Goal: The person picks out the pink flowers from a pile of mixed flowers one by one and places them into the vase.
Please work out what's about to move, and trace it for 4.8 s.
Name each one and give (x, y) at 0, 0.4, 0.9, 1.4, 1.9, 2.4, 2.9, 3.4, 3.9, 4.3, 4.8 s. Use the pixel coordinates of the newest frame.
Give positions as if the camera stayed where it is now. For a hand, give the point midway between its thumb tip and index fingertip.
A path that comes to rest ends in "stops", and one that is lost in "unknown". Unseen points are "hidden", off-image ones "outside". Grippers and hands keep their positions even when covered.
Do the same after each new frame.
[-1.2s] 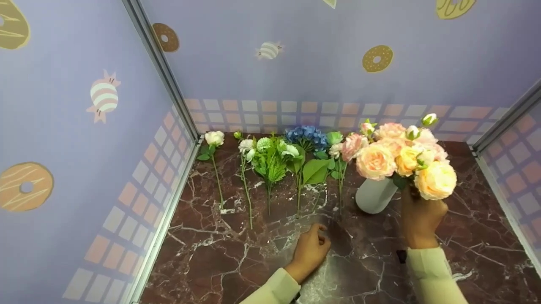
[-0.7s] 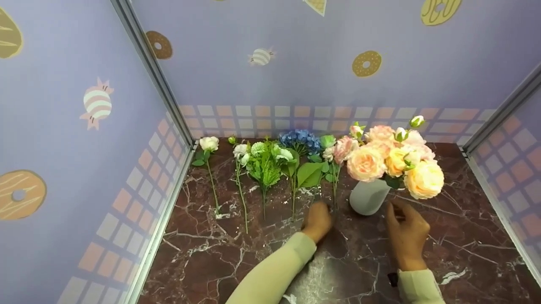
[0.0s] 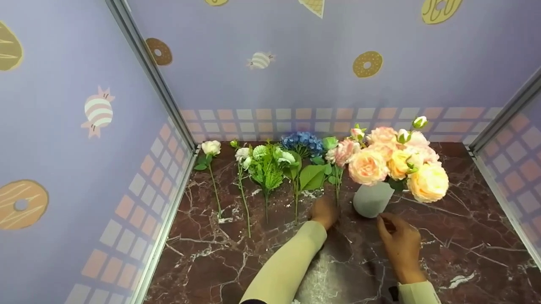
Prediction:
pink rose stem with two blooms and a bud: (337, 170) (337, 170) (336, 169) (336, 169) (329, 168) (327, 167) (322, 167) (321, 168) (317, 173) stops
left hand: (330, 193) (330, 194) (328, 202) (325, 204) (325, 206) (323, 206) (323, 209) (323, 215) (321, 224) (323, 230) (325, 234)
right hand: (376, 213) (373, 213) (371, 215) (370, 217) (370, 218) (368, 218) (364, 218) (357, 216) (351, 211) (348, 207) (345, 205)

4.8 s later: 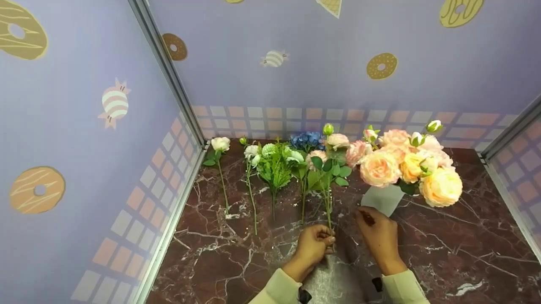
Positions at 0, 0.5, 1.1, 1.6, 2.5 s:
pink rose stem with two blooms and a bud: (326, 175) (323, 175) (330, 177) (326, 182) (340, 192)
right hand: (354, 206) (348, 205) (336, 195) (331, 193) (335, 200)

